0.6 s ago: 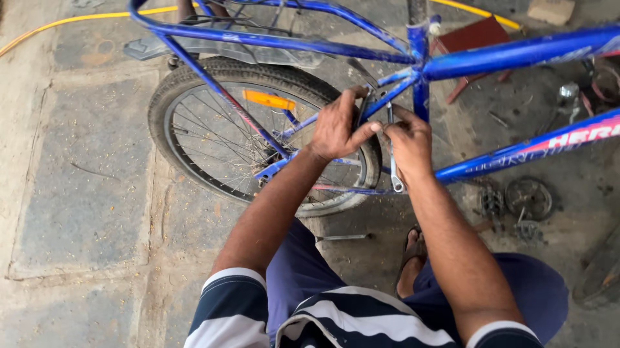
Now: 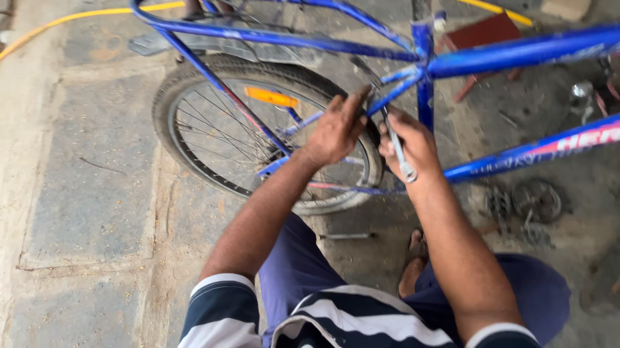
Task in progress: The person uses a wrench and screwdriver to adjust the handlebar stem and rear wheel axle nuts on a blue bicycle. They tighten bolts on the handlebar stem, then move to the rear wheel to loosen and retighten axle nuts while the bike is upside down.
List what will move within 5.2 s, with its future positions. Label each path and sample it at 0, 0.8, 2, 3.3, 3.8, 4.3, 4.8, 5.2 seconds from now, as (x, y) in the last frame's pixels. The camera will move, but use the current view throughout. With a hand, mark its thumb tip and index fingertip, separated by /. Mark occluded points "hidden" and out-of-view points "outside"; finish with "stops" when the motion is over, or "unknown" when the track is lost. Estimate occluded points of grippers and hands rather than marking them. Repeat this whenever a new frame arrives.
silver wrench: (398, 150) (392, 139) hidden hidden hidden (444, 40) (440, 23) hidden
left hand: (363, 121)/(365, 86) (372, 124)/(371, 89) (376, 116)/(367, 94) (361, 106)/(361, 87) (359, 107)/(361, 85) (358, 107)/(361, 84) (358, 108)/(361, 85) (363, 105)/(365, 86)
right hand: (394, 120)/(387, 108) (389, 136)/(390, 129) (386, 118)/(376, 108) (368, 100)/(363, 80) (373, 98)/(372, 77) (392, 80)/(394, 52) (390, 65)/(390, 50) (369, 104)/(364, 95)

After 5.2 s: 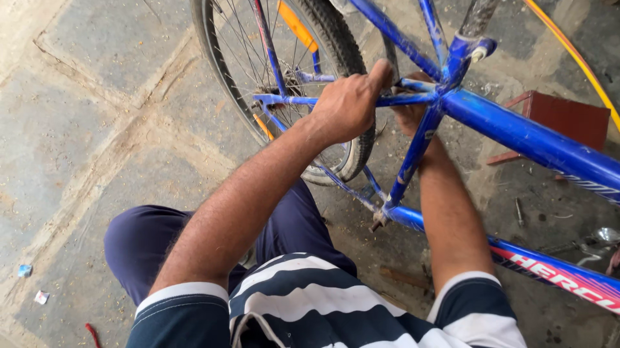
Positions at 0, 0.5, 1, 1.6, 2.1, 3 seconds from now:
left hand: (368, 94)/(381, 76) (361, 98)/(378, 75) (356, 102)/(362, 93) (363, 98)/(380, 78) (369, 96)/(382, 76) (370, 97)/(381, 76)
right hand: (380, 99)/(387, 89) (406, 86)/(431, 66) (377, 115)/(388, 105) (434, 79)/(463, 51) (387, 99)/(398, 75) (398, 99)/(408, 88)

